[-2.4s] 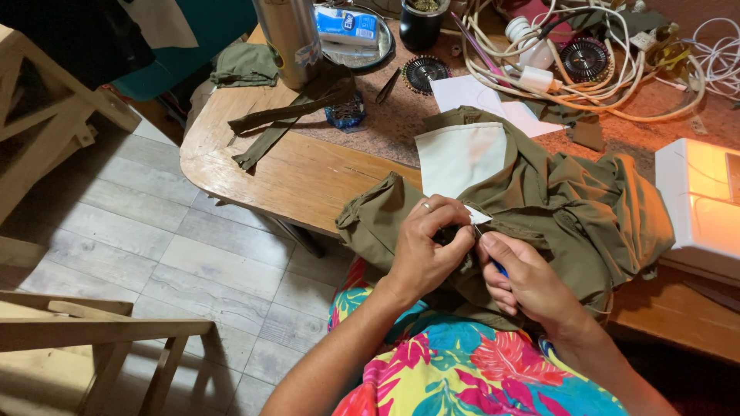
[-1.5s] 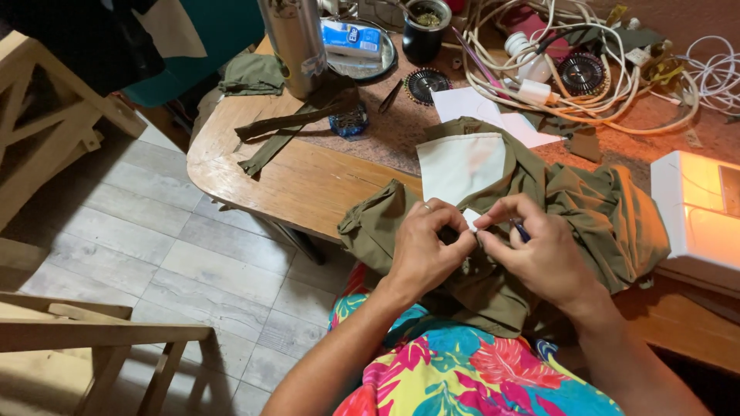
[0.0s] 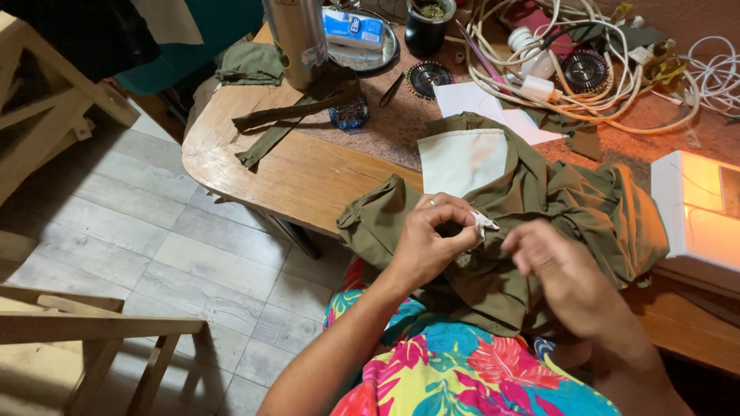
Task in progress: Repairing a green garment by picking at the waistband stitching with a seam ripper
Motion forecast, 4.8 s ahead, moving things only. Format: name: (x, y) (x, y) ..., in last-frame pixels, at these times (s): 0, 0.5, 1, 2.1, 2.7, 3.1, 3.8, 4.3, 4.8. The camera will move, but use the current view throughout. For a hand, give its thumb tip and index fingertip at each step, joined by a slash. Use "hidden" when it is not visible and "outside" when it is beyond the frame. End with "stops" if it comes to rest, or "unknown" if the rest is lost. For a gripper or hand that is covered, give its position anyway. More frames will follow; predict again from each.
blue thread snips: hidden hidden hidden hidden hidden hidden (500, 244) (515, 242) (532, 240)
right hand: (527, 240)/(505, 250) (504, 242)/(497, 260) (503, 235)/(503, 257) (533, 236)/(508, 245) (505, 244)/(494, 269) (506, 246)/(496, 271) (504, 244)/(496, 269) (505, 251)/(499, 277) (502, 224)/(502, 221)

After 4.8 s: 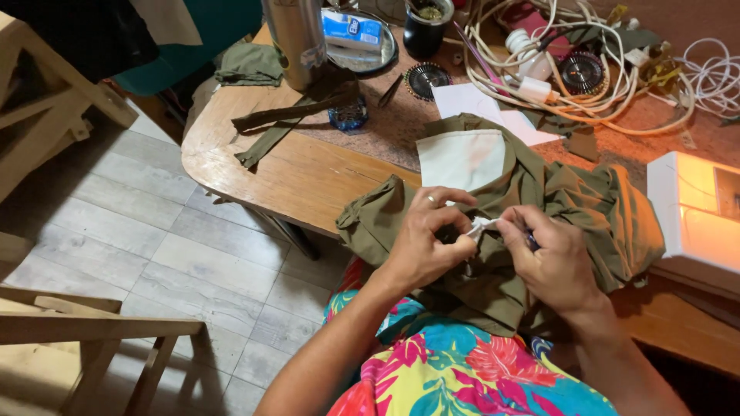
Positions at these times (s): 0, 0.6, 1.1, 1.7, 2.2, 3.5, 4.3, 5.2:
blue thread snips: (531, 239) (534, 239) (512, 267) (511, 264) (498, 244) hidden (538, 236) (512, 267)
left hand: (470, 238)/(467, 237) (485, 236)/(483, 234) (484, 231)/(479, 230) (485, 233)/(479, 231) stops
right hand: (501, 223)/(501, 220) (510, 227)/(507, 225) (505, 246)/(499, 271) (503, 235)/(502, 274) (502, 241)/(497, 270) (502, 241)/(493, 266) (510, 222)/(510, 220) (503, 240)/(485, 263)

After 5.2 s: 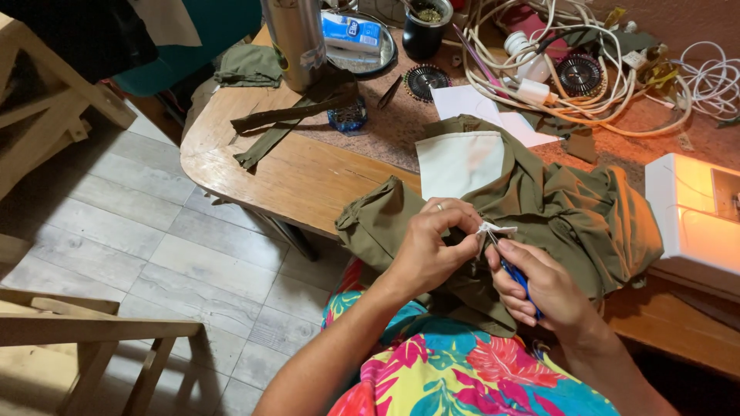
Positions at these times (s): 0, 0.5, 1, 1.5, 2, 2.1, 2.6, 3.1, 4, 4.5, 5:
blue thread snips: (512, 269) (511, 270) (510, 271) (510, 272) (515, 279) (524, 269) (568, 223) (579, 223) (592, 221) (518, 248) (532, 279)
left hand: (482, 236)/(478, 238) (482, 238)/(478, 238) (480, 238)/(478, 238) (481, 238)/(478, 238) (470, 237)/(472, 237) (472, 238)/(472, 238) (464, 230)/(458, 232) (451, 241)/(440, 254) (452, 237)/(437, 249) (456, 258)/(441, 270) (445, 286)/(419, 242)
right hand: (504, 242)/(485, 265) (501, 241)/(484, 265) (498, 242)/(484, 264) (498, 242)/(485, 265) (499, 249)/(499, 274) (519, 252)/(511, 252) (538, 209)/(540, 213) (549, 210)/(553, 222) (548, 211)/(559, 209) (483, 245)/(485, 235) (501, 279)/(495, 266)

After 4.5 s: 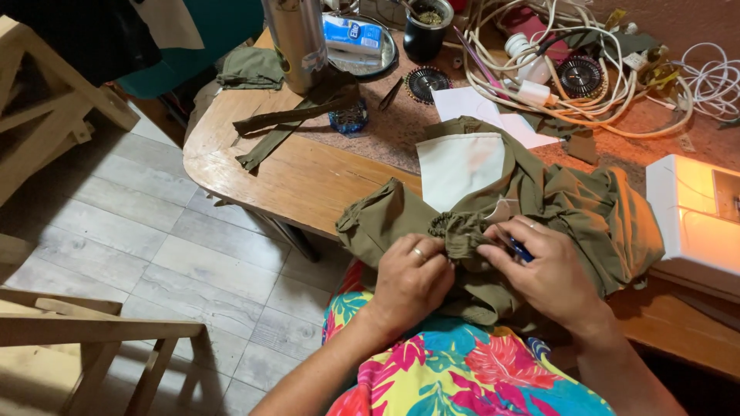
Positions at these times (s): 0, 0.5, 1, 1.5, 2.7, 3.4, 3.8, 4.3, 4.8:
olive green garment with white pocket: (520, 230) (522, 231) (521, 232) (520, 231) (519, 232) (517, 234) (509, 237) (499, 241) (497, 243)
blue thread snips: (518, 248) (532, 279) (521, 295) (524, 285) (534, 263) (521, 251) (533, 239) (501, 237) (471, 235)
left hand: (456, 259)/(442, 270) (446, 286)/(420, 242) (446, 265)/(456, 238) (447, 240)/(449, 223) (443, 242)/(443, 220) (469, 272)/(468, 251) (451, 226)/(456, 227) (447, 215)/(451, 219) (450, 215)/(454, 221)
right hand: (484, 245)/(485, 235) (501, 279)/(496, 266) (487, 293)/(490, 279) (493, 282)/(492, 260) (507, 267)/(497, 250) (479, 262)/(482, 259) (491, 258)/(498, 250) (509, 249)/(502, 249) (478, 242)/(502, 248)

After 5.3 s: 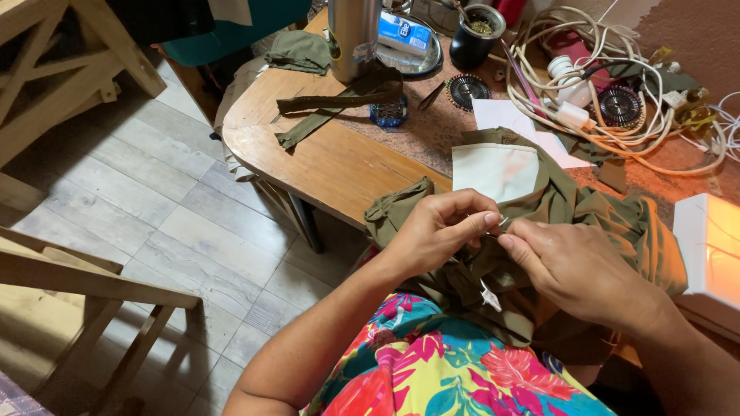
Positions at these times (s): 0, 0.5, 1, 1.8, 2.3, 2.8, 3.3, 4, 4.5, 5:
blue thread snips: (497, 236) (527, 239) (494, 231) (478, 236) (473, 203) (477, 169) (470, 185) (461, 206) (459, 205) (502, 186)
left hand: (495, 219)/(498, 224) (477, 196)/(481, 201) (476, 197)/(481, 202) (461, 186)/(466, 189) (450, 179)/(455, 180) (456, 210)/(459, 208) (440, 193)/(448, 193) (441, 194)/(447, 194) (438, 193)/(445, 195) (363, 201)/(367, 205)
right hand: (507, 244)/(522, 253) (499, 257)/(517, 245) (501, 236)/(518, 247) (477, 247)/(499, 247) (455, 226)/(449, 224) (445, 196)/(449, 200) (473, 195)/(495, 214) (458, 203)/(472, 216) (461, 204)/(484, 220) (507, 185)/(521, 215)

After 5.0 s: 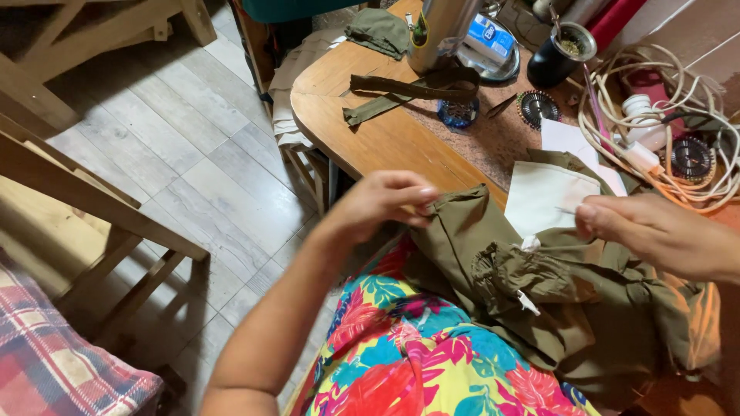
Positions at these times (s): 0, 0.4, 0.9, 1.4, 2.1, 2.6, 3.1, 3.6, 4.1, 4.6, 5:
blue thread snips: (575, 213) (577, 194) (523, 153) (482, 158) (510, 167) stops
left hand: (433, 195)/(434, 200) (298, 208)/(292, 210) (289, 201)/(283, 188) (310, 185)/(306, 179) (501, 255)/(507, 240) (565, 294)/(575, 265) (564, 290)/(564, 273) (553, 283)/(550, 277) (539, 272)/(539, 267) (475, 172)/(484, 182) (435, 220)/(441, 220)
right hand: (586, 213)/(589, 246) (584, 195)/(577, 219) (506, 164)/(506, 144) (483, 161)/(481, 146) (672, 298)/(657, 280) (620, 308)/(604, 285) (618, 300)/(617, 294) (598, 293)/(602, 284) (680, 285)/(673, 286) (679, 304)/(690, 270) (555, 242)/(543, 221)

